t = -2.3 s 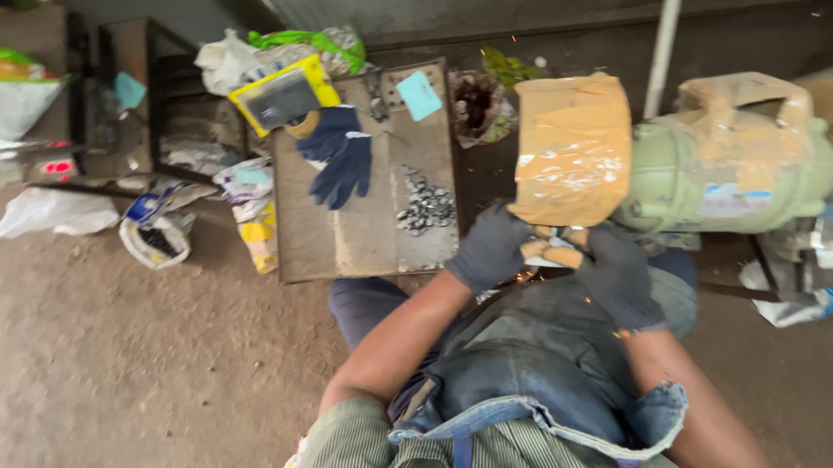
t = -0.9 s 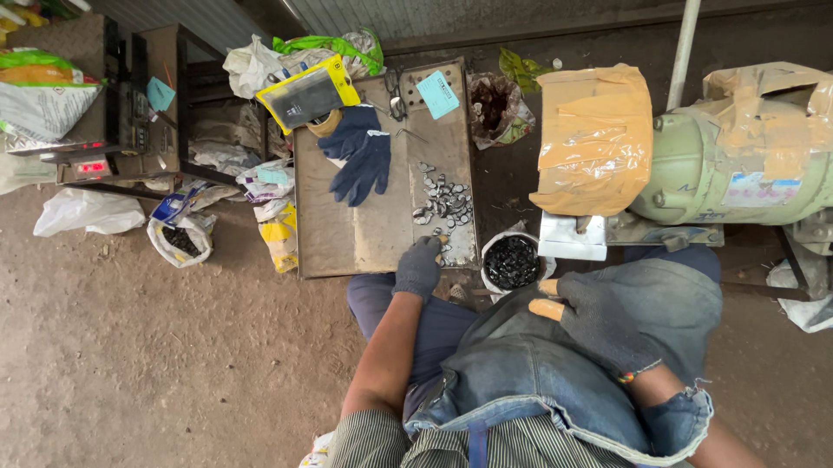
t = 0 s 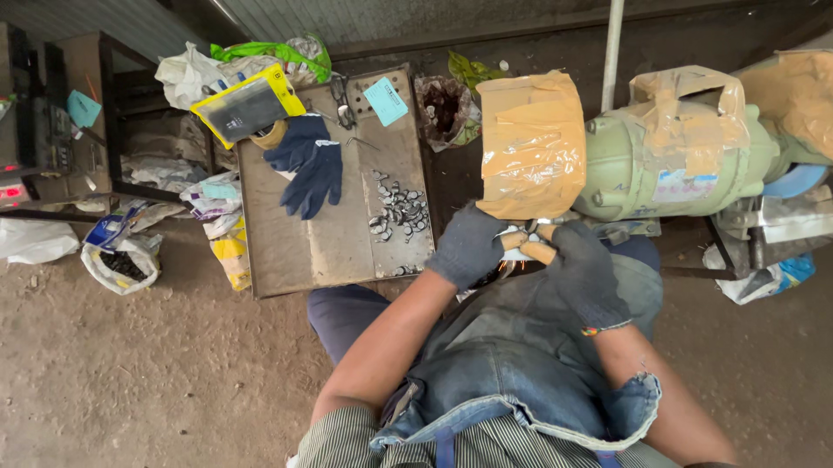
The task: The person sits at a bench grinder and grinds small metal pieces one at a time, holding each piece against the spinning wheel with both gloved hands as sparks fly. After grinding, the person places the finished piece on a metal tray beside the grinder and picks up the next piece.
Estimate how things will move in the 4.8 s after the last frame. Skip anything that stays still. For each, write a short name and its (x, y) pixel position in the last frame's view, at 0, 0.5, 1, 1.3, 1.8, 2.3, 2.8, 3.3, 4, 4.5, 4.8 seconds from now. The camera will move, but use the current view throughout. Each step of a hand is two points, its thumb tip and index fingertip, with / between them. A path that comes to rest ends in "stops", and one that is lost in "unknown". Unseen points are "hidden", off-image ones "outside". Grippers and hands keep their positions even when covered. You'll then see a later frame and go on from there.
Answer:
small metal piece: (531, 234) (529, 238) (505, 282) hidden hidden hidden hidden hidden hidden hidden hidden
small metal piece: (406, 270) (406, 270) (406, 270) (445, 262) (526, 245) (530, 239) (513, 291) hidden hidden hidden hidden
small metal piece: hidden hidden hidden hidden hidden hidden hidden (399, 235) (526, 241) (528, 238) (531, 247)
left hand: (518, 237)/(513, 223) (517, 246)/(515, 233) (487, 290)/(491, 278) (414, 272)/(415, 258) (514, 257)/(502, 234) (515, 245)/(516, 231) (502, 304)/(506, 290) (400, 257)/(405, 236) (510, 249)/(506, 227) (514, 244)/(514, 229) (515, 266)/(520, 253)
right hand: (527, 247)/(540, 228) (534, 246)/(534, 226) (518, 298)/(521, 279) (508, 300)/(512, 283) (528, 264)/(540, 242) (526, 253)/(533, 229) (524, 301)/(528, 286) (506, 304)/(514, 286) (527, 261)/(542, 240) (524, 252)/(531, 228) (528, 272)/(541, 253)

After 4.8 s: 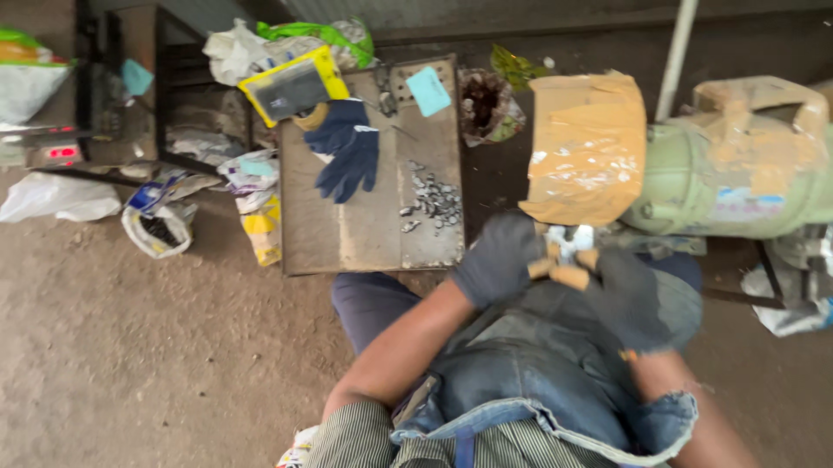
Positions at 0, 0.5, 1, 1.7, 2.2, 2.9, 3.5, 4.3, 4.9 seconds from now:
small metal piece: (410, 226) (475, 236) (566, 249) (565, 241) hidden hidden hidden hidden hidden
small metal piece: (406, 211) (406, 211) (406, 211) (406, 211) (462, 224) (566, 250) (563, 238) hidden hidden
left hand: (547, 270)/(554, 257) (424, 222)/(424, 203) (548, 265)/(547, 235) (545, 256)/(547, 239) (423, 212)/(416, 187) (545, 259)/(537, 230) (546, 248)/(549, 235) (428, 233)/(427, 228) (552, 245)/(546, 218)
right hand: (560, 277)/(575, 259) (531, 303)/(539, 286) (561, 273)/(571, 256) (560, 260)/(573, 243) (542, 305)/(547, 289) (559, 274)/(575, 250) (558, 255)/(574, 238) (525, 313)/(533, 290) (563, 258)/(579, 239)

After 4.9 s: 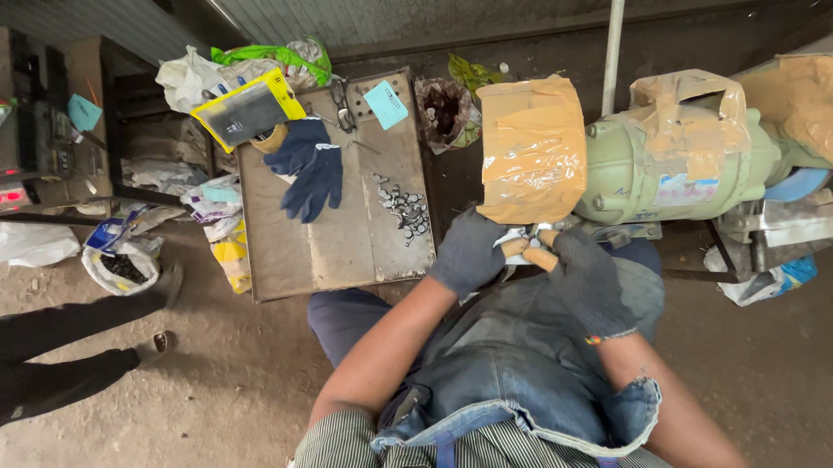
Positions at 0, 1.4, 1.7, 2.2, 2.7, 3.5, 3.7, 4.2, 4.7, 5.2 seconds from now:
small metal piece: hidden (419, 248) (525, 276) (534, 243) (529, 274) hidden hidden hidden hidden hidden
small metal piece: hidden hidden hidden hidden hidden hidden (415, 238) (517, 281) (531, 238) (530, 253)
left hand: (519, 244)/(510, 219) (423, 259)/(415, 233) (504, 284)/(506, 258) (522, 248)/(520, 233) (513, 287)/(516, 269) (417, 243)/(410, 222) (415, 247)/(410, 228) (502, 286)/(509, 261) (519, 242)/(519, 222) (515, 269)/(517, 252)
right hand: (530, 256)/(543, 237) (499, 307)/(505, 287) (518, 294)/(520, 267) (526, 258)/(533, 234) (526, 291)/(538, 271) (498, 310)/(505, 290) (498, 308)/(507, 290) (523, 297)/(505, 277) (525, 252)/(533, 231) (526, 275)/(542, 257)

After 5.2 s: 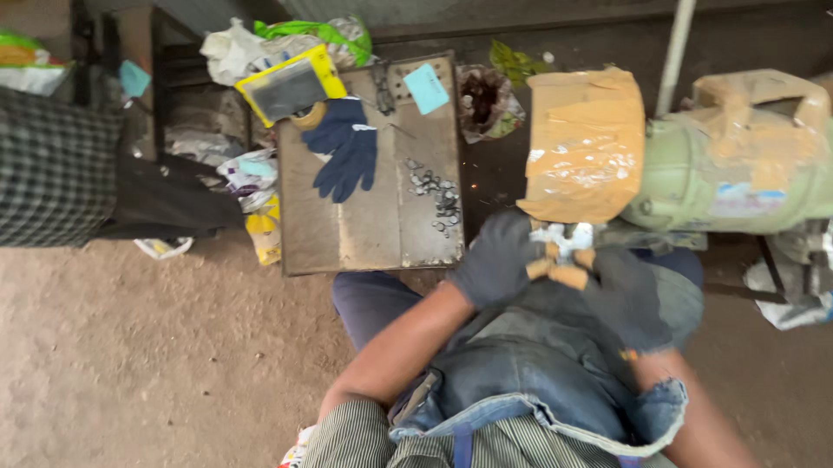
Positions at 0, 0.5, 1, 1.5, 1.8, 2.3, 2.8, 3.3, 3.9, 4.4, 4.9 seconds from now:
small metal piece: hidden (443, 215) (440, 241) (566, 244) (566, 250) (566, 242) (569, 252) hidden hidden hidden hidden
small metal piece: hidden hidden hidden (433, 240) (433, 240) (433, 240) (433, 240) (439, 238) (565, 251) (568, 239) (561, 272)
left hand: (546, 267)/(549, 250) (445, 233)/(452, 207) (451, 250)/(444, 237) (544, 252)/(534, 222) (554, 256)/(547, 230) (553, 247)/(553, 229) (547, 270)/(550, 253) (440, 241)/(436, 216) (545, 263)/(557, 228) (554, 245)/(555, 229) (540, 282)/(544, 264)
right hand: (557, 274)/(575, 256) (538, 298)/(546, 280) (511, 303)/(523, 273) (569, 267)/(580, 247) (559, 274)/(578, 249) (561, 257)/(573, 231) (561, 274)/(581, 256) (532, 301)/(539, 284) (574, 263)/(574, 249) (562, 257)/(566, 231) (557, 289)/(573, 273)

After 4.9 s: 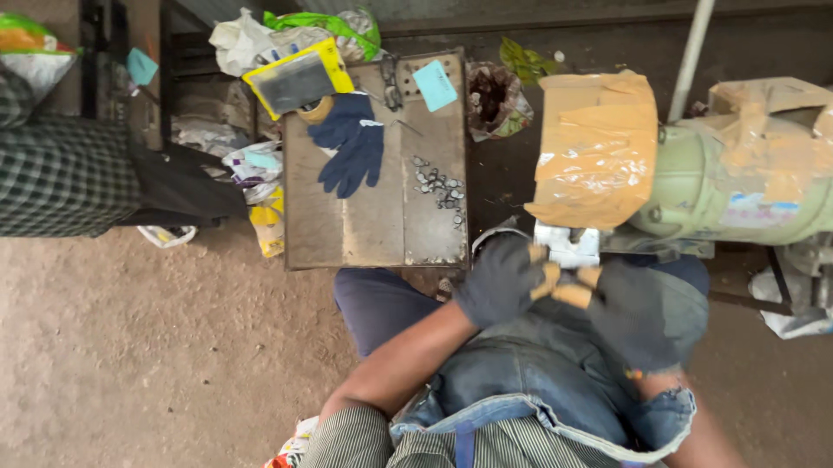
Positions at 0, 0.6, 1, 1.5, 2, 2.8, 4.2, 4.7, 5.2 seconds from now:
small metal piece: hidden (458, 210) (559, 269) (573, 243) (569, 244) hidden hidden hidden hidden
small metal piece: hidden hidden (447, 217) (447, 217) (447, 217) (445, 222) (553, 292) hidden hidden
left hand: (543, 285)/(548, 266) (474, 216)/(455, 195) (543, 279)/(545, 267) (560, 252)/(555, 225) (556, 248)/(560, 229) (442, 227)/(451, 205) (538, 300)/(541, 282) (435, 173)/(446, 161) (453, 259)/(460, 244)
right hand: (561, 292)/(577, 276) (533, 303)/(541, 289) (561, 291)/(570, 268) (568, 263)/(585, 242) (570, 256)/(575, 235) (546, 303)/(554, 285) (554, 308)/(565, 288) (551, 304)/(561, 289) (524, 310)/(536, 275)

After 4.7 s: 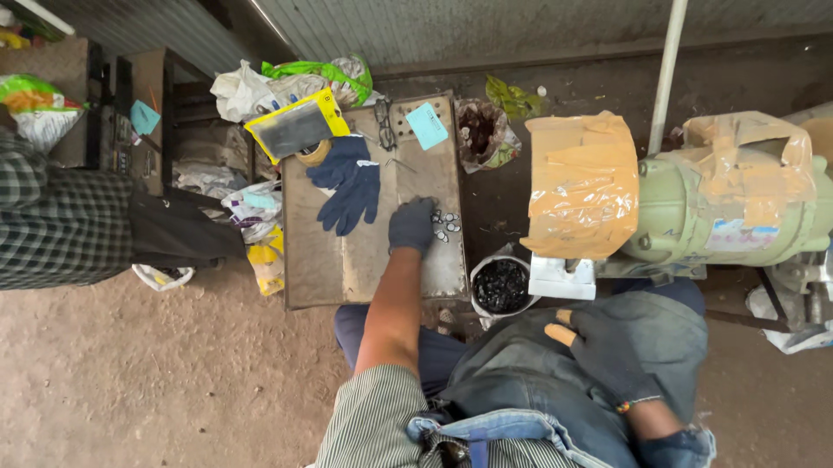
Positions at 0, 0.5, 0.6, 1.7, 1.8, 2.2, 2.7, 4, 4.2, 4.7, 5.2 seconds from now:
small metal piece: hidden (467, 292) (519, 320) (570, 287) (556, 320) hidden hidden hidden hidden hidden hidden
small metal piece: hidden hidden (421, 279) (421, 279) (421, 279) (427, 278) (565, 294) (554, 320) hidden hidden hidden
small metal piece: hidden hidden (426, 294) (426, 294) (426, 294) (426, 294) (426, 294) (426, 294) (457, 306) (539, 339) (558, 266)
left hand: (430, 207)/(440, 195) (452, 290)/(458, 274) (494, 321)/(503, 301) (551, 304)/(553, 289) (536, 323)/(544, 307) (426, 278)/(433, 262) (551, 304)/(541, 261) (537, 326)/(547, 308) (454, 297)/(445, 268) (534, 342)/(538, 286) (540, 291)/(533, 273)
right hand: (551, 331)/(560, 316) (525, 339)/(534, 303) (529, 343)/(534, 312) (563, 311)/(579, 292) (556, 333)/(566, 311) (540, 331)/(546, 313) (562, 312)/(570, 288) (561, 331)/(571, 307) (550, 332)/(557, 312) (545, 352)/(536, 327) (561, 309)/(582, 277)

